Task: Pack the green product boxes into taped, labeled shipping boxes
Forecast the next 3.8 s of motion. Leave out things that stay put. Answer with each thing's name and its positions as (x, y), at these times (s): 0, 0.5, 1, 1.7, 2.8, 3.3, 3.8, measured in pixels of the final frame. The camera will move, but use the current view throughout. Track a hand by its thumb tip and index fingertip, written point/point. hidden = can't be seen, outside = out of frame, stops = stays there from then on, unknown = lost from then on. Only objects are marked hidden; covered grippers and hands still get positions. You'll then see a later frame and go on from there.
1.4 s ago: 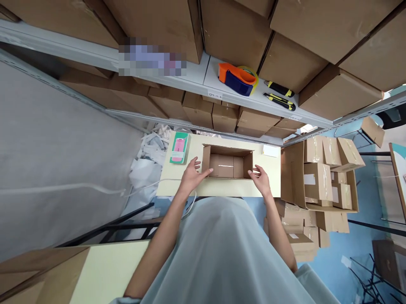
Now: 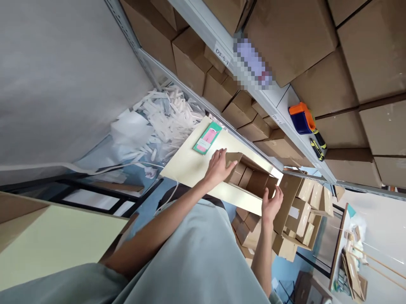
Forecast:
labeled cardboard shipping box: (250, 179) (248, 182) (214, 208) outside outside stops
left hand: (234, 162)/(227, 148) (218, 181)/(218, 177) (168, 228)/(167, 225) outside outside outside unknown
right hand: (268, 188)/(274, 184) (267, 192)/(265, 191) (248, 205)/(248, 201) outside/(35, 293) unknown

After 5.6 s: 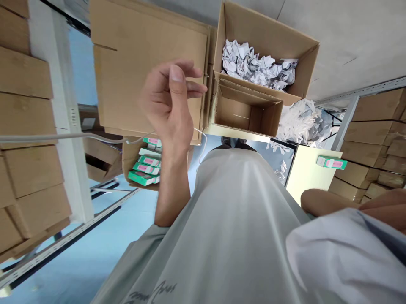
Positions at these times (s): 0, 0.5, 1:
left hand: (178, 70)/(192, 66) (178, 63)/(190, 59) (162, 59)/(187, 68)

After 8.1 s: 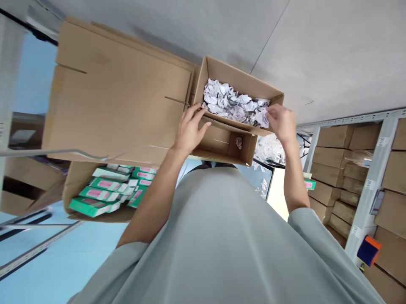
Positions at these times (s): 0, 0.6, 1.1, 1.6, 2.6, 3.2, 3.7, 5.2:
labeled cardboard shipping box: (225, 142) (225, 142) (225, 142) (225, 142) (226, 152) (286, 222) (303, 232) (297, 224)
green and pink product box: (310, 184) (310, 184) (310, 184) (310, 184) (310, 184) (310, 184) (310, 184) (298, 180)
crumpled white paper wad: (263, 115) (221, 139) stops
crumpled white paper wad: hidden hidden hidden (254, 111) (243, 178) stops
left hand: (209, 123)/(208, 108) (205, 120)/(208, 109) (204, 119)/(207, 109) (205, 122)/(205, 105) (188, 147)/(189, 134) (278, 194)/(280, 191) (305, 212)/(302, 210) (299, 189)/(298, 181)
right hand: (266, 113)/(263, 109) (241, 114)/(236, 112) (246, 112)/(245, 109) (256, 113)/(251, 107) (256, 169)/(254, 174) (287, 252)/(278, 260) (302, 257)/(291, 256) (302, 253)/(292, 252)

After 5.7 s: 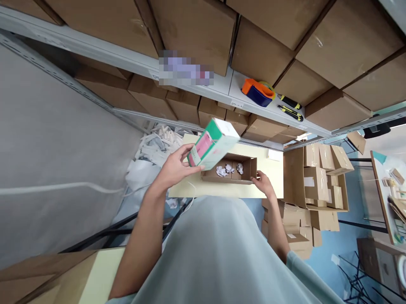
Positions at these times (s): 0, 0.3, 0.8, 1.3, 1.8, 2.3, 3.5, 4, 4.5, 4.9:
labeled cardboard shipping box: (230, 169) (225, 167) (222, 168) (224, 168) (223, 169) (229, 176) outside outside stops
green and pink product box: (213, 144) (227, 170) (228, 170) outside stops
left hand: (204, 168)/(197, 147) (212, 174)/(223, 163) (221, 173)/(226, 166) (215, 165)/(217, 157) (198, 172)/(193, 164) (205, 185)/(202, 176) outside outside outside outside
right hand: (252, 177)/(253, 175) (251, 177)/(251, 172) (251, 177)/(249, 173) (253, 177)/(251, 174) (252, 179)/(255, 185) (258, 182)/(261, 191) outside outside outside outside

